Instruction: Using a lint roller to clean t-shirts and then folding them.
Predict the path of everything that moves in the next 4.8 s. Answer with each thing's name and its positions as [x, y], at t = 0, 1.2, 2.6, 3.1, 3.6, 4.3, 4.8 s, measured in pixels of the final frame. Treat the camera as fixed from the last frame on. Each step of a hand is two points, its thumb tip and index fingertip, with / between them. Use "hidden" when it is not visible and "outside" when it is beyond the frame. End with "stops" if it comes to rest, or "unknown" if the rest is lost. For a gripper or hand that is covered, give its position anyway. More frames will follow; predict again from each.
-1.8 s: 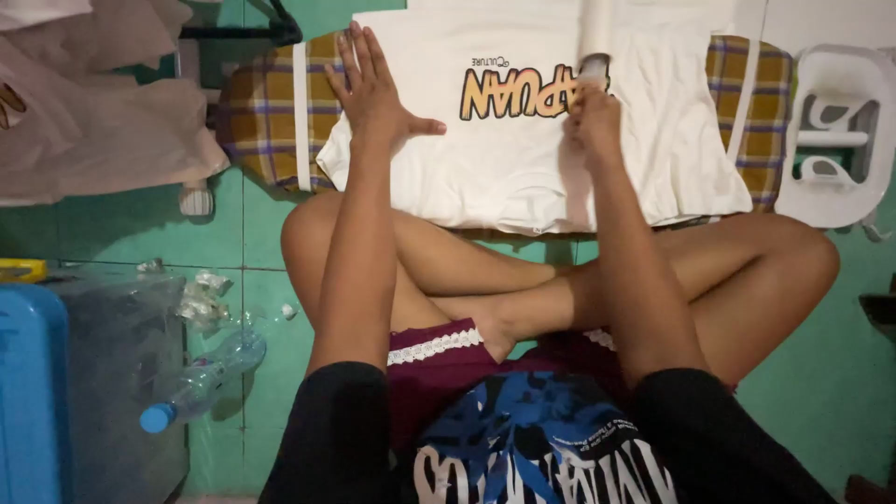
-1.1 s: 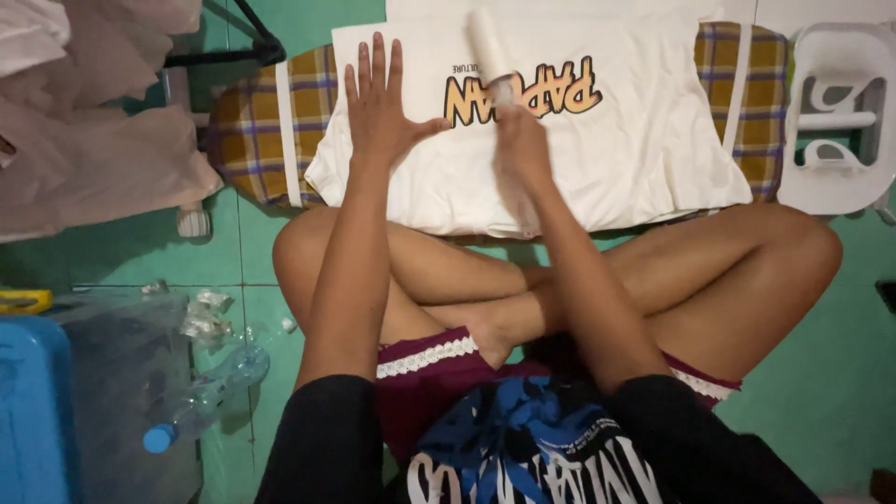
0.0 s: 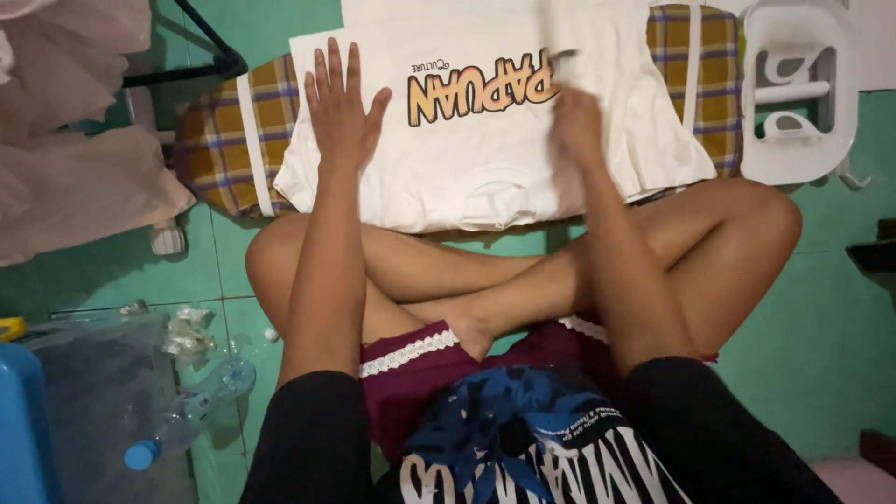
white lint roller: [561, 49] [628, 23] [397, 122] [445, 34] [529, 170] [465, 159] [610, 122]
left hand: [389, 86]/[352, 43] [369, 186]/[330, 96] [335, 210]/[277, 117] [337, 207]/[281, 114] [458, 233]/[454, 196] [449, 221]/[411, 125] [452, 222]/[414, 127]
right hand: [564, 105]/[549, 84] [622, 34]/[611, 48] [431, 118]/[429, 119] [463, 40]/[474, 42] [551, 207]/[563, 189] [480, 196]/[484, 192] [601, 169]/[598, 168]

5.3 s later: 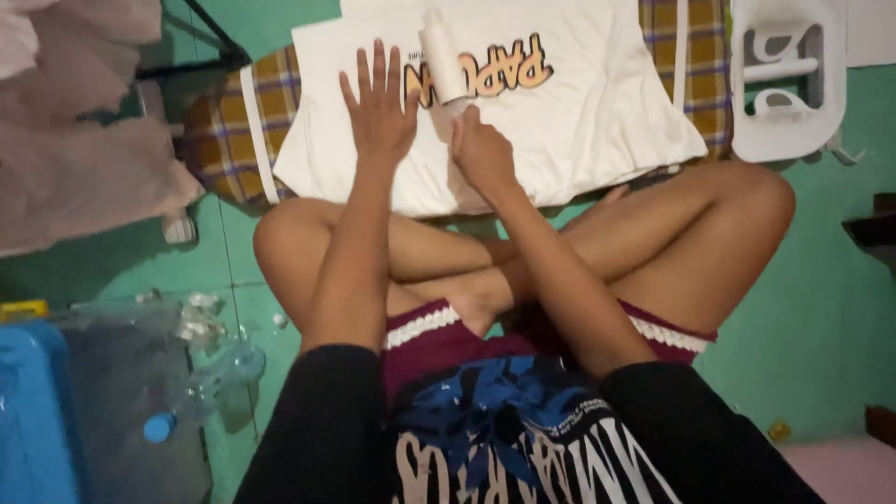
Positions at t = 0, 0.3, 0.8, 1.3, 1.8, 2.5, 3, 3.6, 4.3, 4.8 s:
white lint roller: [451, 88] [565, 65] [687, 59] [724, 56] [757, 51] [678, 3] [568, 29] outside outside outside
white PAPUAN print t-shirt: [483, 101] [483, 101] [483, 101] [483, 107] [479, 106] [485, 100] [491, 104] [493, 101] [481, 100] [468, 43]
left hand: [416, 88]/[395, 47] [417, 90]/[393, 47] [422, 87]/[399, 45] [418, 87]/[395, 46] [415, 87]/[393, 46] [418, 89]/[396, 47] [422, 88]/[400, 47] [352, 43]/[345, 25] [302, 35]/[295, 42] unknown
right hand: [455, 122]/[467, 126] [568, 114]/[571, 99] [683, 112]/[692, 95] [690, 101]/[714, 81] [721, 80]/[747, 73] [637, 37]/[674, 17] [580, 64]/[583, 72] outside [620, 12]/outside outside

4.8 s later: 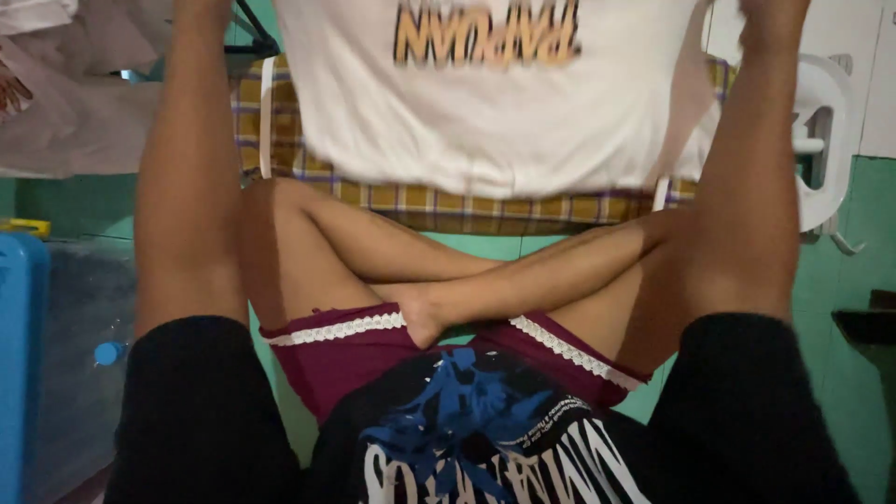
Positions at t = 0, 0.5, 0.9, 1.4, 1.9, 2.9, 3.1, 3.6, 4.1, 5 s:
white lint roller: [686, 59] [696, 91] [703, 116] [677, 151] [454, 152] [420, 118] [428, 86] [393, 95] [470, 35] [665, 97]
white PAPUAN print t-shirt: [490, 70] [494, 84] [498, 97] [507, 118] stops
right hand: [722, 18]/[756, 8] [707, 63]/[730, 46] [674, 174]/[691, 160] [654, 207]/[672, 206] [473, 175]/[486, 178] [437, 132]/[445, 127] [453, 101]/[459, 96] [410, 110]/[422, 109] [474, 53]/[485, 70] [664, 136]/[669, 134]

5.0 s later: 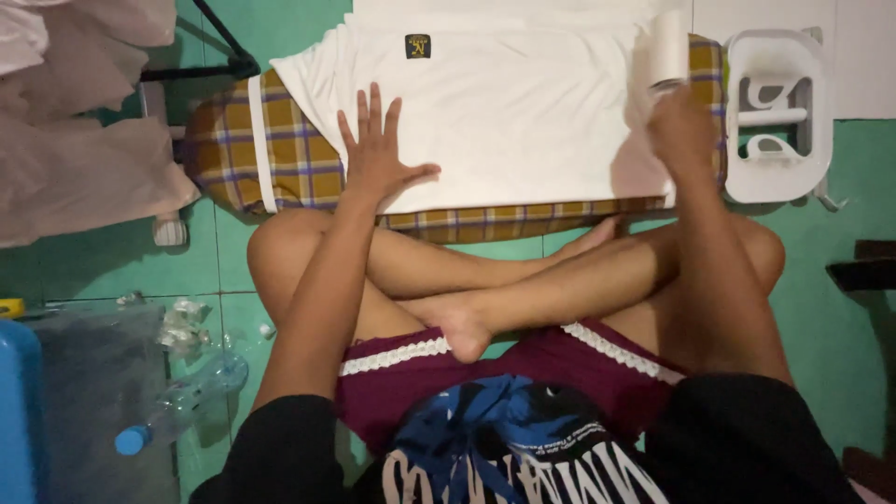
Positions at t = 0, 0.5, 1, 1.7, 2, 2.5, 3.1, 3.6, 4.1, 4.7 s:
white lint roller: [669, 71] outside [711, 5] [464, 151] [591, 118] [624, 112] [524, 57] [495, 168] [489, 32] [426, 102]
left hand: [443, 172]/[397, 97] [434, 137]/[399, 80] [428, 137]/[398, 83] [427, 192]/[395, 99] [432, 194]/[396, 101] [437, 145]/[390, 77] [443, 173]/[386, 85] [399, 189]/[363, 85] [393, 186]/[357, 84] [356, 200]/[299, 109]
right hand: [672, 110]/[675, 107] [651, 28]/[681, 16] [675, 10]/[696, 10] [477, 175]/[483, 176] [584, 168]/[592, 153] [623, 141]/[621, 130] [562, 66]/[554, 62] [535, 168]/[520, 151] [523, 37]/[517, 28] [469, 105]/[464, 108]

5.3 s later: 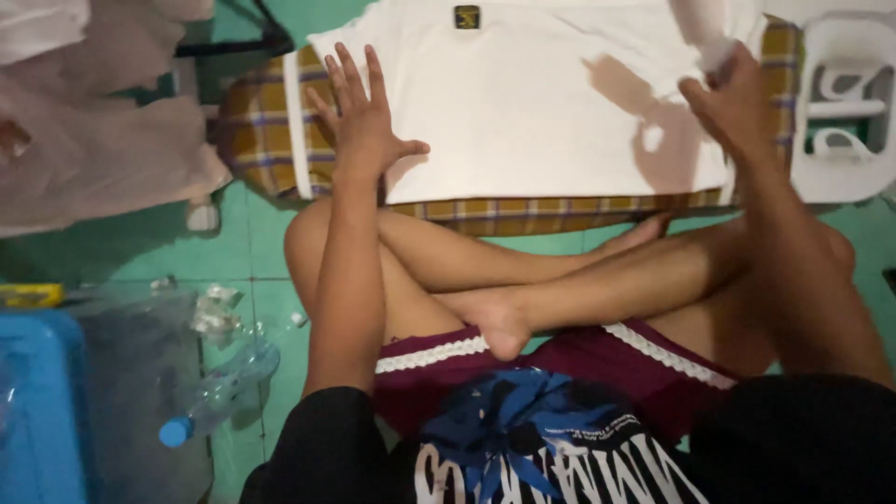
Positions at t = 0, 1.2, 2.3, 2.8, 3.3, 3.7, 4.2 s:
white lint roller: [707, 34] [740, 148] [770, 11] [790, 7] outside [788, 16] [636, 117]
left hand: [432, 147]/[367, 49] [454, 145]/[420, 69] [460, 127]/[436, 65] [680, 188]/[705, 159] [693, 214]/[718, 189] [690, 218]/[720, 189] [685, 220]/[721, 189]
right hand: [689, 79]/[708, 71] [722, 201]/[744, 188] [732, 40]/[749, 52] [756, 14]/[777, 18] [755, 13]/[756, 11] [792, 35]/[798, 33] [671, 124]/[668, 106]

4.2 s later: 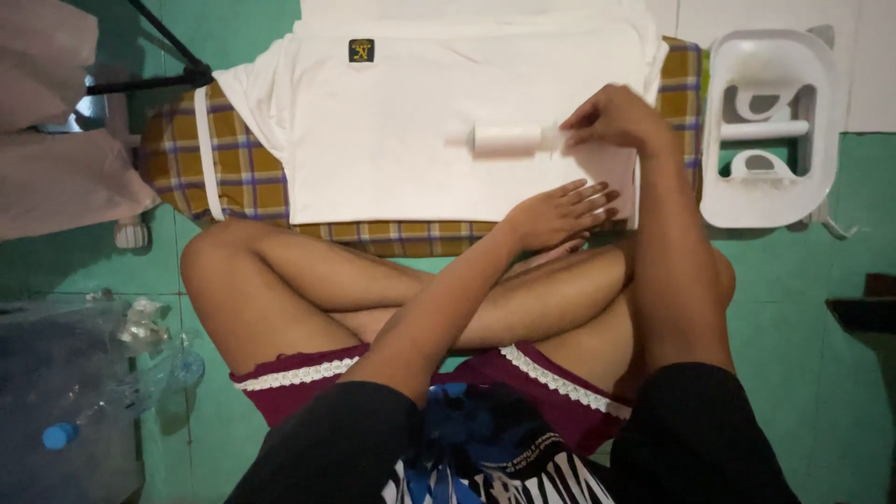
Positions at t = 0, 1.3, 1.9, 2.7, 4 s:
white lint roller: [532, 139] [503, 39] [453, 101] [441, 46] [573, 3]
left hand: [587, 241]/[617, 211] [584, 233]/[613, 220] [401, 183]/[329, 124] [390, 220]/[314, 136] [394, 223]/[320, 135]
right hand: [564, 146]/[564, 127] [538, 70]/[539, 55] [489, 107]/[487, 101] [474, 76]/[477, 70] [596, 37]/[601, 31]

